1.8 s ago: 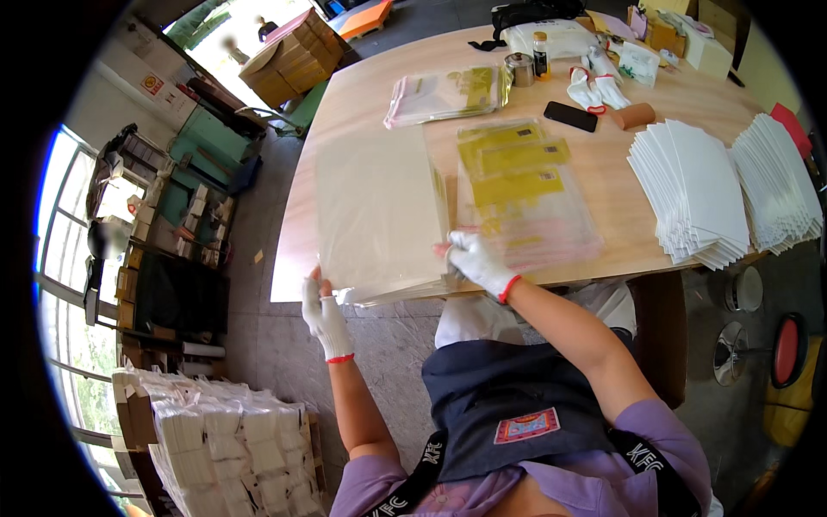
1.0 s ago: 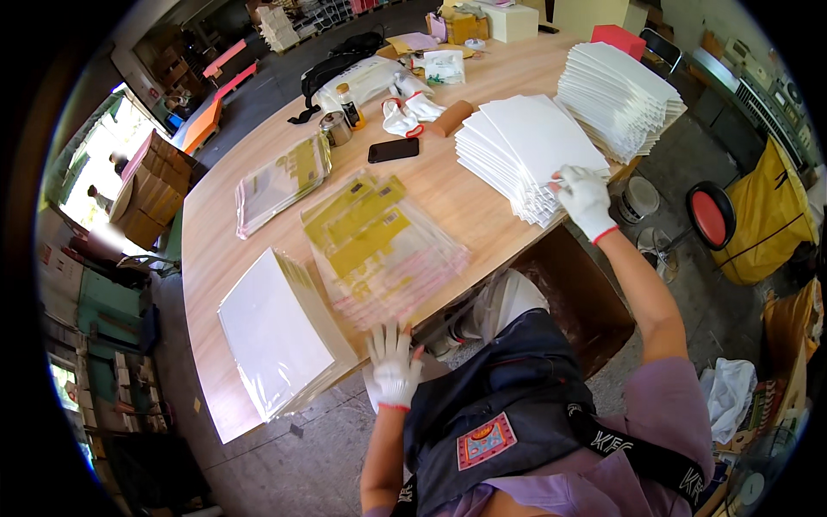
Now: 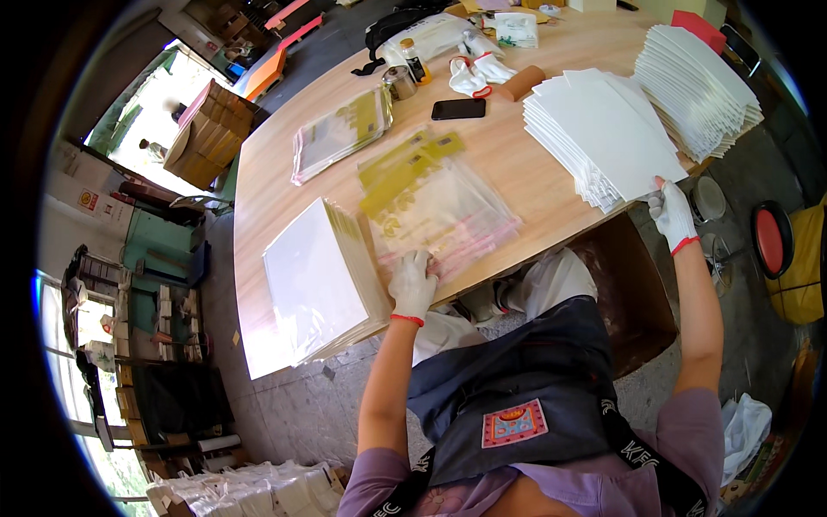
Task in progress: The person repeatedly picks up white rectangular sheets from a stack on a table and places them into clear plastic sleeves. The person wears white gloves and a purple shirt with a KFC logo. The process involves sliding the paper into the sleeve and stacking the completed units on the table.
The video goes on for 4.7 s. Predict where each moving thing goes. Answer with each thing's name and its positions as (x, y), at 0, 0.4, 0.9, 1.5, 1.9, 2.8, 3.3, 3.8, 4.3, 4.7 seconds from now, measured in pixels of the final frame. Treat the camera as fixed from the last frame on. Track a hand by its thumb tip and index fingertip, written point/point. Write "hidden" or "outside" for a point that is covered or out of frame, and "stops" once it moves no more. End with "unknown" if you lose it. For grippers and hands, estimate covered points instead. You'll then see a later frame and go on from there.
white rectangular sheet: (620, 133) (535, 286) (521, 268) (506, 283) (466, 253) (448, 237) (450, 243) (447, 251) (371, 253) (315, 275)
clear plastic sleeve with yellow header: (437, 217) (435, 218) (429, 216) (438, 238) (457, 246) (449, 237) (450, 243) (447, 251) (371, 252) (315, 275)
left hand: (427, 274)/(427, 260) (427, 281)/(425, 267) (422, 271)/(430, 258) (482, 278)/(480, 266) (508, 310)/(507, 299) (449, 322)/(456, 323) (444, 333)/(441, 325) (431, 323)/(422, 315) (348, 341)/(336, 326) (295, 360)/(280, 346)
right hand: (662, 177)/(654, 176) (612, 267)/(597, 263) (591, 286)/(577, 279) (570, 319)/(559, 314) (525, 292)/(512, 293) (467, 322)/(471, 318) (610, 299)/(616, 293) (519, 271)/(530, 270) (457, 281)/(458, 290) (375, 290)/(381, 293)

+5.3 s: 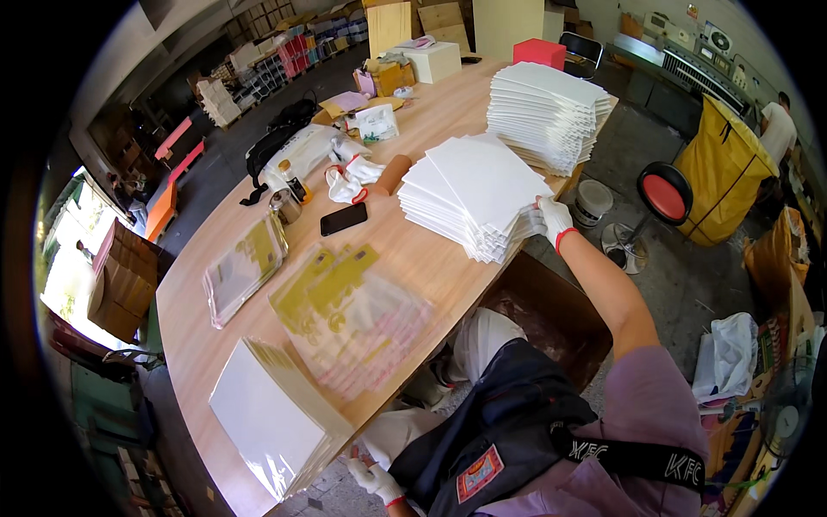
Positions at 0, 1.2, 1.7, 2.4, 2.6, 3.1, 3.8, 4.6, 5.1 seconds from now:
white rectangular sheet: (488, 178) (475, 376) (487, 371) (459, 330) (454, 336) (443, 355) (369, 340) (376, 345) (372, 351)
clear plastic sleeve with yellow header: (354, 323) (351, 319) (348, 318) (345, 312) (341, 313) (355, 328) (367, 342) (374, 346) (371, 352)
left hand: (365, 458)/(356, 450) (369, 366)/(364, 357) (384, 363)/(382, 348) (373, 366)/(376, 353) (376, 378)/(374, 362) (429, 365)/(428, 352) (408, 404)/(415, 403) (406, 424)/(401, 420) (397, 416)/(390, 416)
right hand: (536, 197)/(534, 204) (526, 327)/(513, 334) (545, 320)/(527, 329) (523, 321)/(510, 320) (512, 326)/(500, 321) (507, 353)/(499, 358) (430, 391)/(427, 390) (566, 313)/(568, 307) (441, 347)/(450, 337)

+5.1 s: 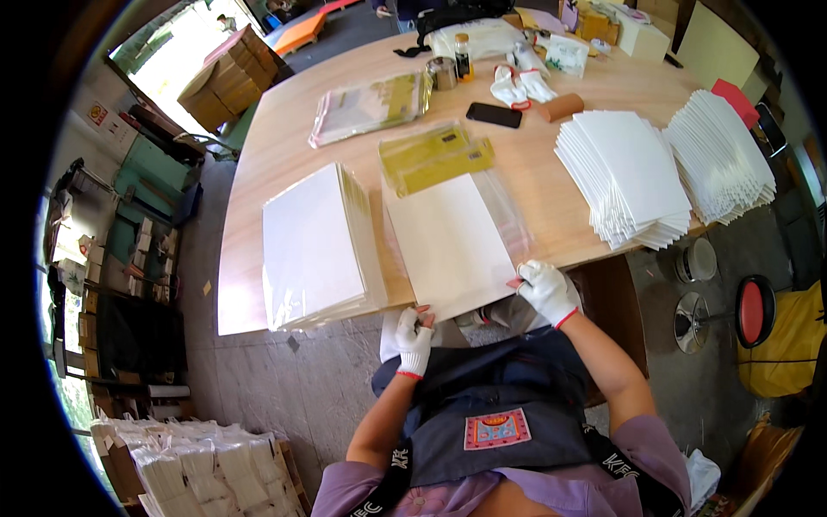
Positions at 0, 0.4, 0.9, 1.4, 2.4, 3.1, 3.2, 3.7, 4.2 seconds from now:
white rectangular sheet: (451, 246) (448, 240) (311, 241) stops
white rectangular sheet: (636, 165) (636, 165) (636, 165) (634, 166) (585, 236) (530, 279) (529, 279) (525, 288) (479, 252)
clear plastic sleeve with yellow header: (451, 246) (448, 240) (311, 241) stops
clear plastic sleeve with yellow header: hidden hidden (457, 210) (457, 210) (443, 197) (444, 195) (444, 194) (447, 205) (467, 234)
left hand: (430, 318)/(424, 313) (419, 301)/(412, 285) (267, 309)/(260, 293) (349, 360)/(338, 342) (441, 263)/(445, 248) (431, 257)/(447, 246) (431, 259)/(448, 247) (460, 272)/(437, 257) (497, 313)/(496, 305)
right hand: (513, 283)/(526, 280) (512, 280)/(515, 292) (360, 271)/(376, 278) (642, 233)/(637, 230) (645, 276)/(632, 264) (581, 313)/(572, 304) (579, 317)/(569, 306) (572, 331)/(563, 328) (520, 305)/(509, 303)

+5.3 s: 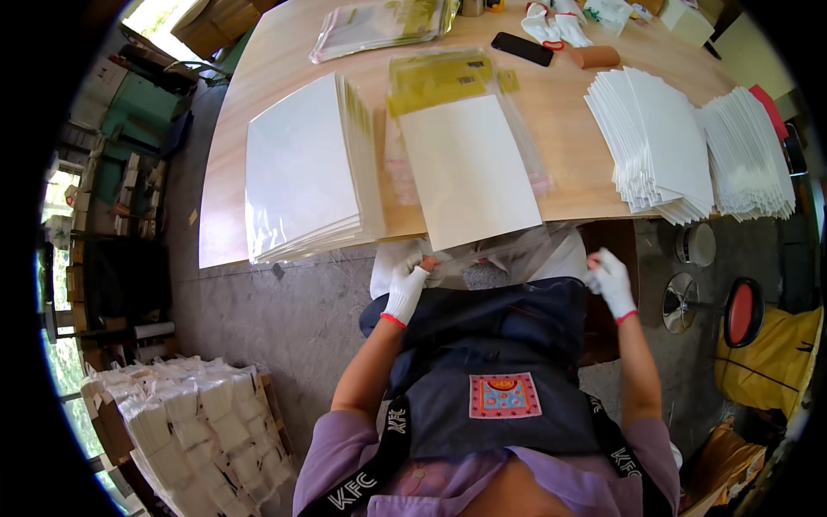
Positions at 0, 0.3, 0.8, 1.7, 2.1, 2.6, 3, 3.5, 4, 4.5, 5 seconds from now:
white rectangular sheet: (470, 172) (469, 170) (472, 175) (462, 174) (299, 155) (301, 163) stops
white rectangular sheet: (668, 131) (668, 131) (668, 131) (668, 131) (668, 131) (673, 137) (668, 141) (661, 153) (533, 265) (536, 232) (531, 233)
clear plastic sleeve with yellow header: (470, 172) (470, 170) (472, 175) (462, 174) (299, 155) (301, 163) stops
left hand: (430, 258)/(435, 261) (430, 254)/(436, 258) (431, 260)/(434, 261) (419, 240)/(411, 218) (246, 238)/(238, 217) (324, 290)/(315, 275) (448, 229)/(454, 208) (454, 196)/(457, 182) (437, 195)/(447, 179) (438, 190)/(450, 181) (460, 207)/(440, 189)
right hand: (595, 265)/(593, 261) (452, 264)/(455, 252) (626, 300)/(628, 296) (525, 235)/(521, 238) (369, 198)/(375, 208) (633, 183)/(646, 176) (657, 199)/(664, 200) (690, 211)/(681, 212) (618, 279)/(601, 260) (592, 280)/(583, 260) (581, 289)/(572, 280)

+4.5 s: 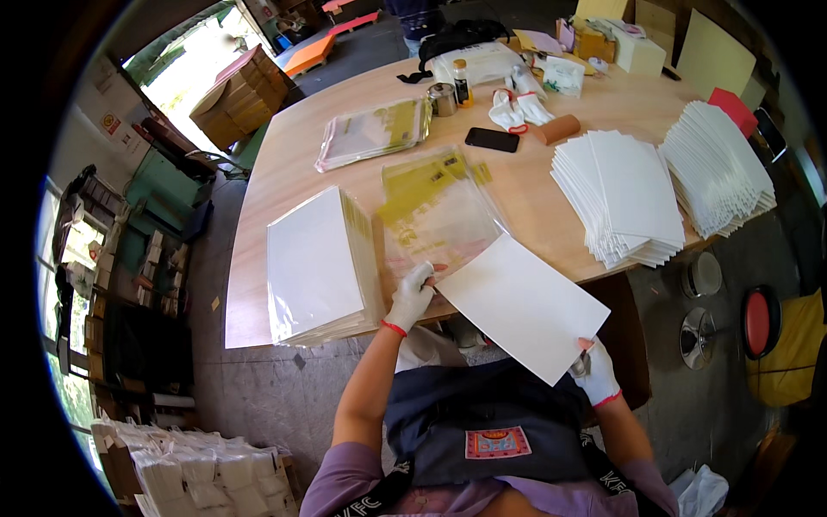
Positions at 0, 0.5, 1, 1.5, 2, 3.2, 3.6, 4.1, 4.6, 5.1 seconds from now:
white rectangular sheet: (523, 306) (513, 308) (479, 282) (462, 256) (460, 261) (453, 279) (409, 260) (313, 263) stops
clear plastic sleeve with yellow header: (439, 220) (443, 233) (473, 270) (462, 256) (460, 261) (453, 279) (409, 260) (313, 263) stops
left hand: (430, 282)/(440, 273) (451, 295)/(433, 281) (494, 338)/(495, 327) (448, 336)/(453, 338) (439, 340)/(445, 344) (415, 336)/(413, 320) (371, 336)/(362, 309) (280, 347)/(268, 336) (404, 349)/(410, 339) (459, 278)/(459, 258)
right hand: (580, 339)/(571, 323) (567, 348)/(558, 343) (520, 335)/(512, 331) (465, 340)/(469, 333) (580, 296)/(577, 299) (611, 340)/(620, 329) (474, 315)/(466, 320) (414, 286)/(419, 290) (618, 236)/(627, 225) (617, 231)/(624, 225)

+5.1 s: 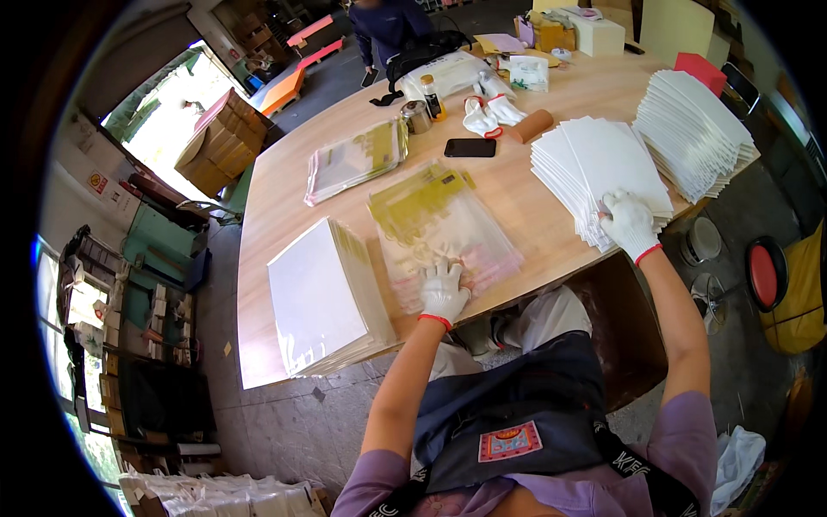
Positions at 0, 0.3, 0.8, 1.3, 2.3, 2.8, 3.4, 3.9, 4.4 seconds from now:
white rectangular sheet: (616, 165) (618, 173) (616, 183) (538, 333) (517, 310) (461, 264) (456, 266) (460, 271) (459, 282)
clear plastic sleeve with yellow header: (441, 233) (440, 234) (442, 236) (443, 237) (444, 252) (460, 264) (453, 267) (457, 271) (457, 281)
left hand: (460, 288)/(456, 269) (442, 295)/(441, 279) (438, 293)/(441, 278) (432, 298)/(438, 282) (491, 294)/(498, 283) (493, 338)/(497, 331) (456, 344)/(463, 348) (450, 356)/(447, 348) (441, 350)/(434, 346)
right hand: (604, 215)/(610, 207) (616, 235)/(622, 230) (654, 215)/(648, 220) (603, 318)/(590, 311) (577, 333)/(567, 332) (518, 317)/(505, 318) (469, 349)/(472, 341) (635, 345)/(641, 342) (532, 302)/(541, 300)

